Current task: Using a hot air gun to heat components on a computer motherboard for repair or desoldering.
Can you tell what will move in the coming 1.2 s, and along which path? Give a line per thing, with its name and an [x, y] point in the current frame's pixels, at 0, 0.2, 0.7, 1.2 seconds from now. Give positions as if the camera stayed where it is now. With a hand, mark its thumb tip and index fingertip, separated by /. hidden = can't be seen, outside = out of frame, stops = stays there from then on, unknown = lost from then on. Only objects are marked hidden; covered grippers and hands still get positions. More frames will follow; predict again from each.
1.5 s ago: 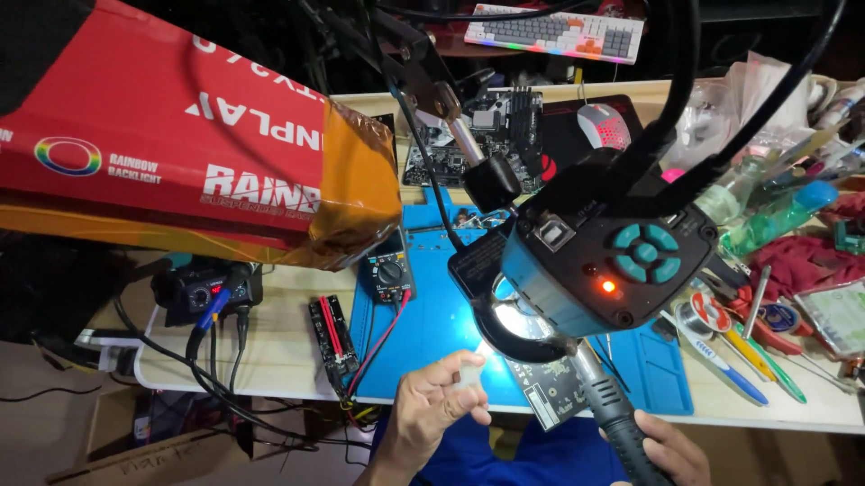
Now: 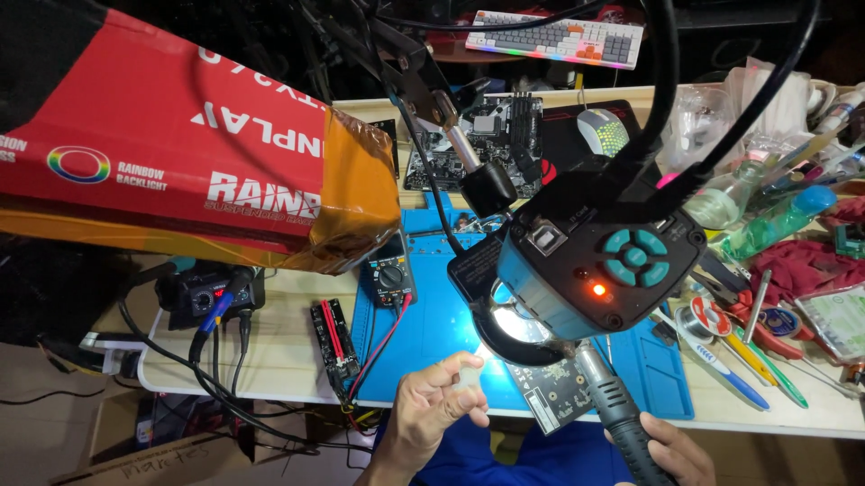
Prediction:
right hand: outside/[649, 444] outside/[650, 442] outside/[653, 440] [626, 483]/[670, 448]

